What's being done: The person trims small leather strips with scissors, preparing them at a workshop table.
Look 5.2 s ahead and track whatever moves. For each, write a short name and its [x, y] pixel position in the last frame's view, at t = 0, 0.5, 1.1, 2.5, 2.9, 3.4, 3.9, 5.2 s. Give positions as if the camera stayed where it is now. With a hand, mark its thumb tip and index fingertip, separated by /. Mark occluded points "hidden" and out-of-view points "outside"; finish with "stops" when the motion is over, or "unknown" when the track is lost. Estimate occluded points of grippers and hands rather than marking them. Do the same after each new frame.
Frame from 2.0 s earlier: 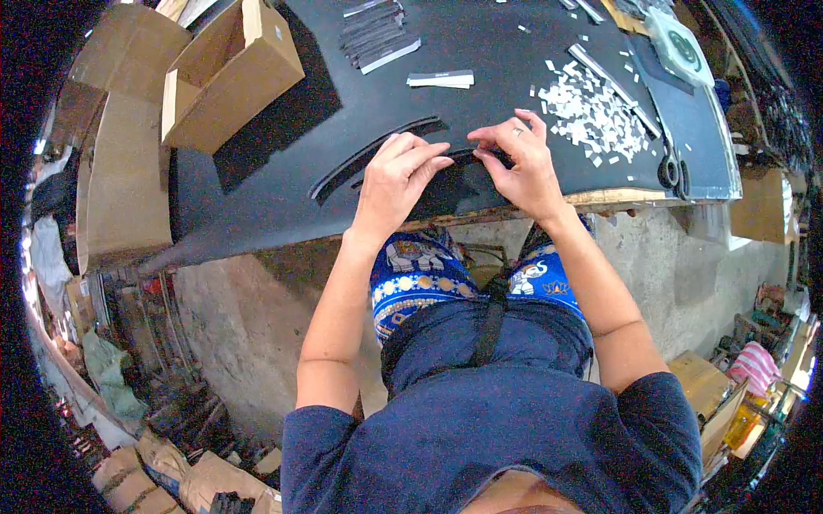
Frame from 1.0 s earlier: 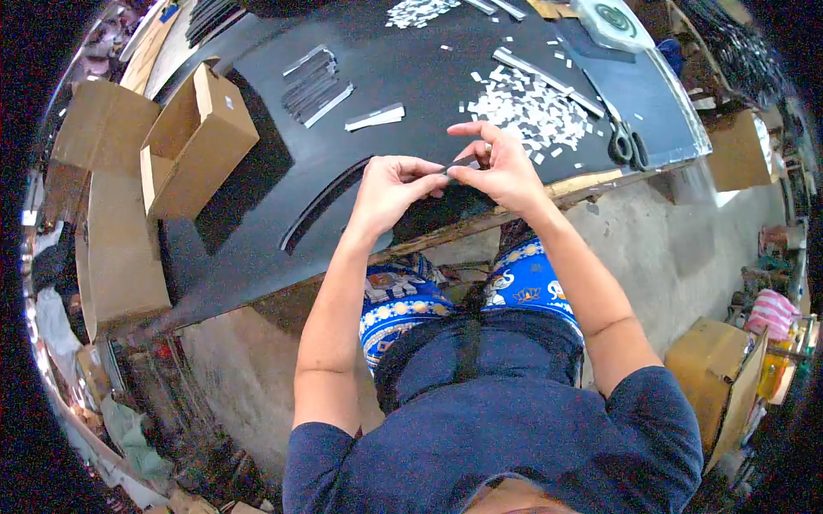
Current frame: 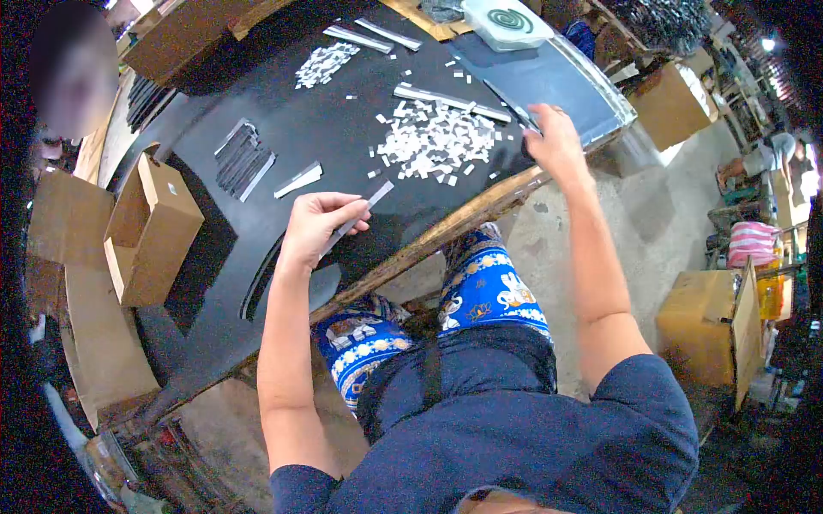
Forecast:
black-handled scissors: [523, 118] [541, 136] [465, 219] [454, 208] [458, 183] [426, 197] [437, 188] [410, 265]
grey and white leather strip: [354, 220] [361, 213] [371, 216] [374, 216] [380, 227] [392, 237] [363, 219] [321, 247]
left hand: [362, 203]/[363, 204] [378, 187]/[380, 193] [391, 188]/[395, 192] [395, 191]/[398, 193] [401, 207]/[401, 211] [393, 236]/[394, 225] [390, 254]/[404, 242] [319, 258]/[327, 260]
right hand: [525, 132]/[530, 112] [550, 156]/[553, 144] [459, 259]/[460, 230] [447, 239]/[445, 214] [446, 220]/[448, 195] [413, 235]/[411, 199] [410, 236]/[419, 205] [409, 306]/[406, 287]

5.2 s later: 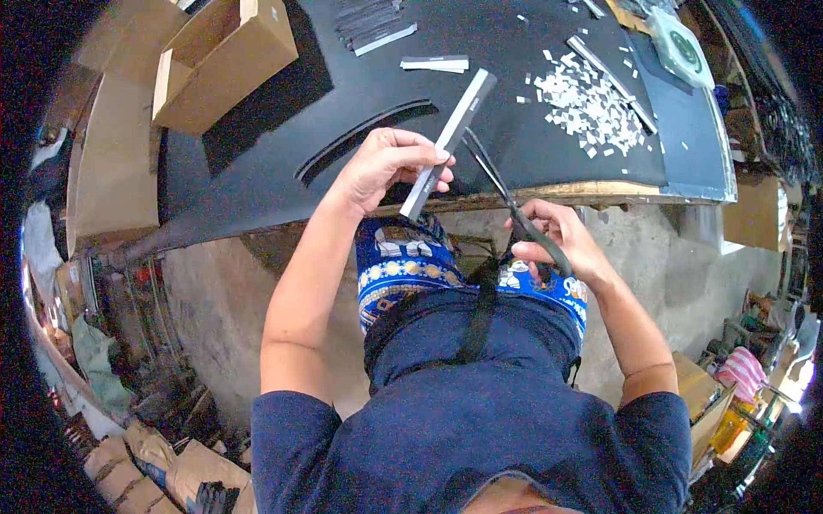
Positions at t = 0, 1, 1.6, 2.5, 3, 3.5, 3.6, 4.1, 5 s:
black-handled scissors: [513, 208] [489, 198] [489, 198] [487, 196] [489, 197] [554, 146] [565, 119] [537, 113] [555, 125]
grey and white leather strip: [447, 141] [456, 155] [455, 156] [455, 158] [455, 159] [426, 169] [429, 155] [421, 134] [440, 142]
left hand: [440, 152]/[444, 158] [449, 167]/[451, 172] [450, 167]/[451, 172] [450, 166]/[453, 171] [451, 167]/[454, 174] [436, 143]/[443, 150] [424, 126]/[435, 128] [396, 121]/[406, 116] [412, 136]/[418, 137]
right hand: [511, 251]/[511, 229] [479, 233]/[486, 211] [483, 235]/[485, 212] [479, 232]/[487, 210] [482, 231]/[489, 213] [543, 172]/[568, 152] [562, 150]/[589, 140] [535, 140]/[543, 118] [474, 157]/[474, 132]

